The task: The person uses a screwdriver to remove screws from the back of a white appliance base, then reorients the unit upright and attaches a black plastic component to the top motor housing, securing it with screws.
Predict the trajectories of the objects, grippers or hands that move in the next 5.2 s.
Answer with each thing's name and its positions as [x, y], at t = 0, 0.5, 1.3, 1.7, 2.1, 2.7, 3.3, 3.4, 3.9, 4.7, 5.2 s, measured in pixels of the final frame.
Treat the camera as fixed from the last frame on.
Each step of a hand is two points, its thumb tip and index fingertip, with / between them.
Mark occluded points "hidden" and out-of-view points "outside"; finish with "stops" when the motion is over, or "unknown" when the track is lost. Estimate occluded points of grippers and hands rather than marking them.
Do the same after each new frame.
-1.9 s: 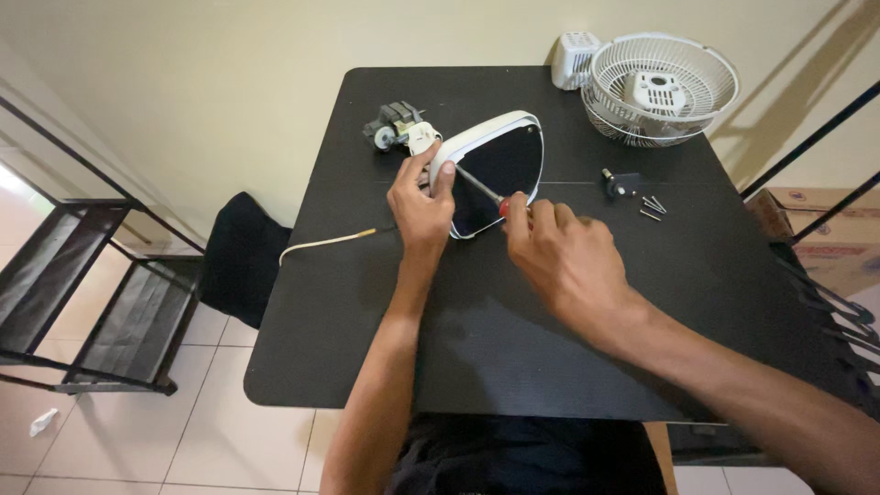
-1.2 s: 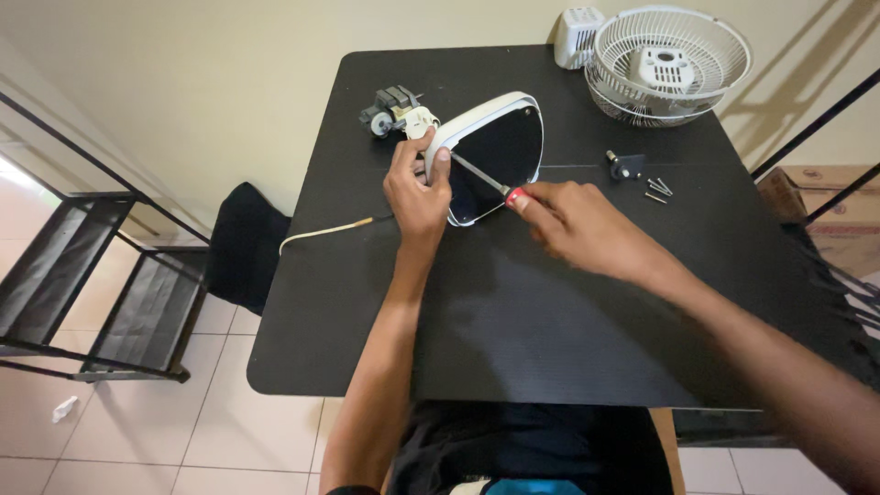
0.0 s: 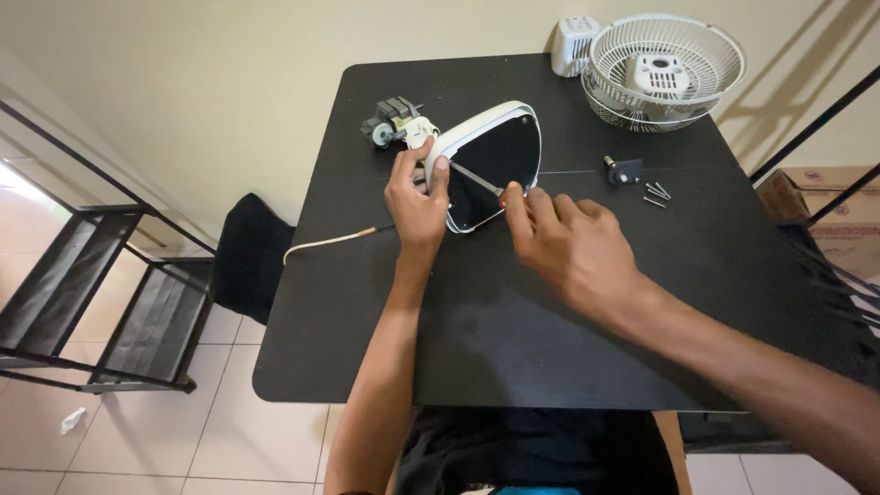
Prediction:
screwdriver with stars-and-stripes handle: [503, 197] [497, 209] [516, 209] [486, 190] [506, 216] [555, 205] [606, 202] [606, 205] [599, 197] [596, 199] [591, 229]
small metal screw: hidden hidden hidden hidden hidden hidden hidden hidden [567, 206] [546, 223] [526, 183]
left hand: [444, 155]/[433, 137] [441, 156]/[431, 138] [441, 154]/[432, 137] [438, 154]/[431, 143] [432, 155]/[431, 149] [446, 154]/[434, 140] [485, 176]/[478, 200] [507, 184]/[502, 202] [557, 214]/[551, 194] [557, 197]/[549, 192] [517, 174]/[517, 168]
right hand: [526, 220]/[521, 184] [500, 218]/[513, 207] [507, 238]/[527, 194] [515, 224]/[517, 208] [491, 200]/[494, 227] [539, 214]/[538, 212] [590, 214]/[606, 216] [590, 215]/[606, 213] [573, 210]/[570, 210] [571, 196]/[573, 204] [568, 236]/[576, 244]

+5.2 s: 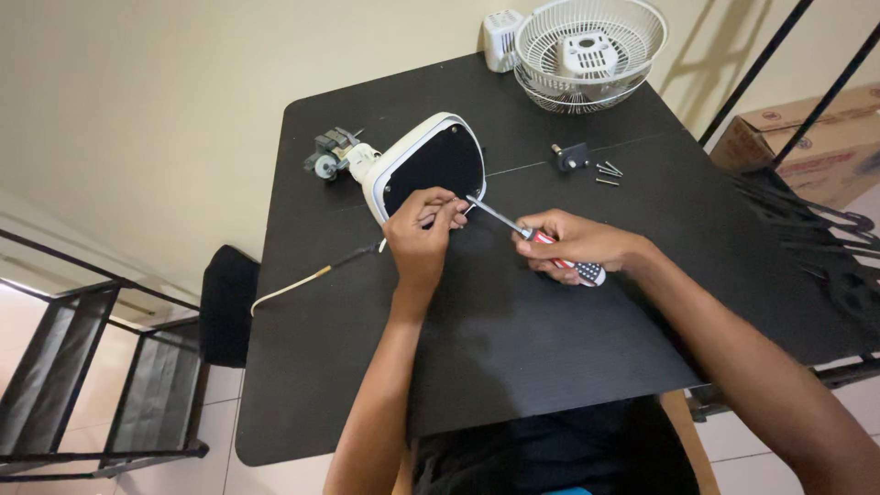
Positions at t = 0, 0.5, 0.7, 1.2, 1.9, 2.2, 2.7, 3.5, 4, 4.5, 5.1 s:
screwdriver with stars-and-stripes handle: [536, 238] [538, 241] [546, 245] [546, 243] [520, 247] [504, 273] [493, 286] [510, 284] [505, 282] [492, 284] [485, 285]
small metal screw: [465, 205] [464, 207] [469, 217] [454, 214] [445, 216] [430, 242] [422, 251] [427, 253] [431, 251] [426, 250] [423, 252]
left hand: [454, 198]/[452, 192] [461, 208]/[464, 200] [465, 214]/[471, 210] [465, 215]/[468, 212] [438, 218]/[453, 206] [436, 248]/[448, 235] [427, 255]/[444, 248] [427, 255]/[444, 244] [431, 257]/[445, 243] [445, 267]/[441, 242] [437, 262]/[437, 244]
right hand: [515, 249]/[526, 255] [516, 256]/[530, 262] [529, 263]/[539, 267] [541, 269]/[512, 247] [515, 253]/[499, 252] [493, 278]/[497, 290] [487, 297]/[492, 307] [501, 296]/[506, 303] [493, 289]/[508, 302] [480, 289]/[503, 306] [477, 285]/[493, 309]

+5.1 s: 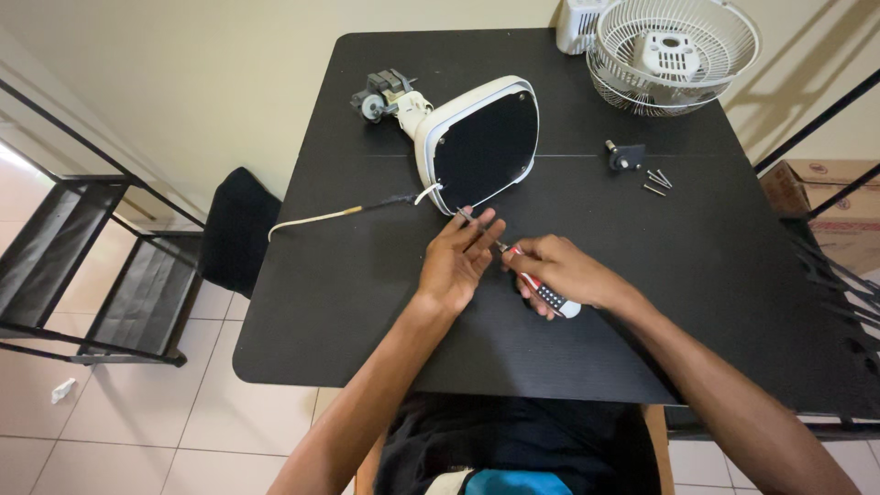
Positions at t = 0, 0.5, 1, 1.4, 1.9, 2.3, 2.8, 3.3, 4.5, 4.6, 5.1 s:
screwdriver with stars-and-stripes handle: [516, 257] [518, 262] [514, 257] [519, 262] [518, 257] [520, 248] [536, 240] [547, 231] stops
left hand: [470, 223]/[472, 206] [470, 229]/[483, 216] [472, 233]/[483, 223] [475, 231]/[483, 224] [463, 238]/[479, 241] [442, 210]/[432, 184] [456, 207]/[440, 202] [460, 204]/[451, 206] [461, 198]/[452, 198] stops
right hand: [508, 254]/[517, 282] [510, 243]/[507, 271] [509, 263]/[500, 271] [539, 325]/[530, 246] [543, 294]/[547, 264] [557, 277]/[545, 261] [556, 273]/[567, 242] [572, 259]/[583, 227] [561, 263]/[574, 231] [562, 254]/[573, 230] [564, 248]/[579, 224]

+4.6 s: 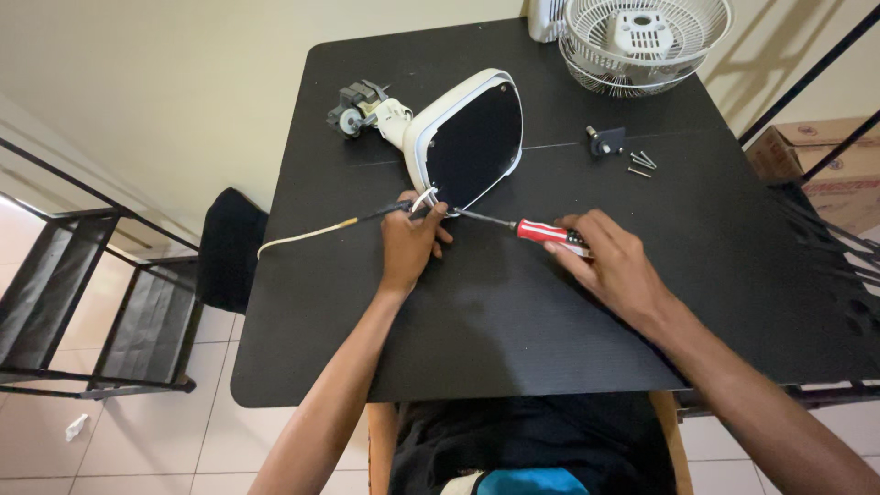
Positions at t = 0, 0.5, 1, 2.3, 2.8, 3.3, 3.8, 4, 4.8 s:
screwdriver with stars-and-stripes handle: [531, 231] [532, 229] [530, 229] [521, 242] [525, 238] [529, 235] [525, 239] [527, 238] [525, 249]
right hand: [550, 252]/[560, 226] [552, 245]/[565, 219] [551, 256]/[563, 226] [549, 271]/[549, 245] [543, 265]/[553, 238] [546, 257]/[559, 232] [547, 261]/[550, 234] [542, 260]/[553, 236] [530, 278]/[540, 240]

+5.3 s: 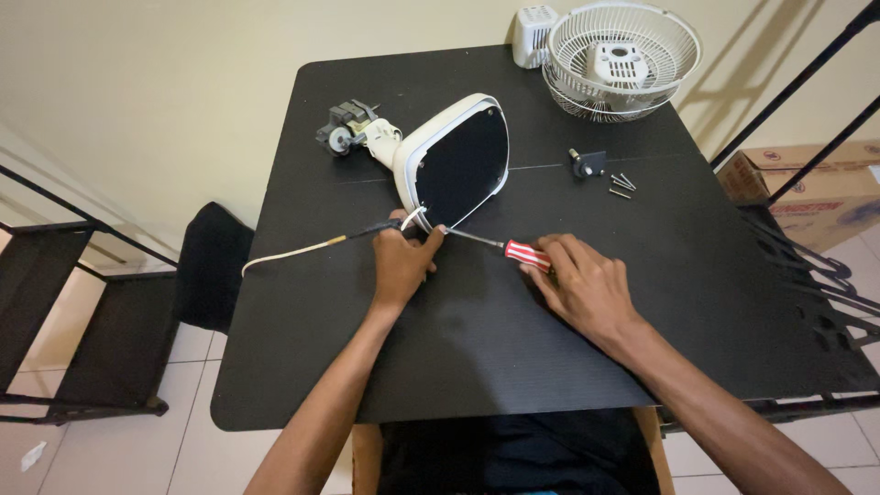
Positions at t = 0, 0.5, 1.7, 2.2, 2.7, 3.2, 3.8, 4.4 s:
right hand: [528, 267]/[541, 248] [532, 273]/[532, 249] [528, 282]/[531, 256] [517, 287]/[527, 253] [518, 274]/[528, 253] [523, 275]/[528, 252] stops

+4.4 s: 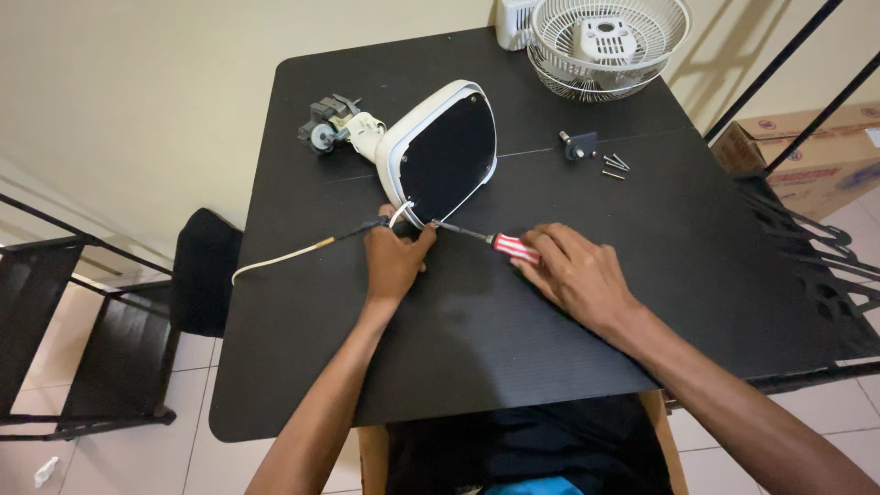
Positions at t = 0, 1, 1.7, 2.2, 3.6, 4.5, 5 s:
right hand: [520, 263]/[530, 240] [507, 270]/[526, 250] [504, 283]/[518, 241] [520, 255]/[531, 233] [510, 258]/[527, 244] [500, 264]/[509, 236] [496, 253]/[497, 254]

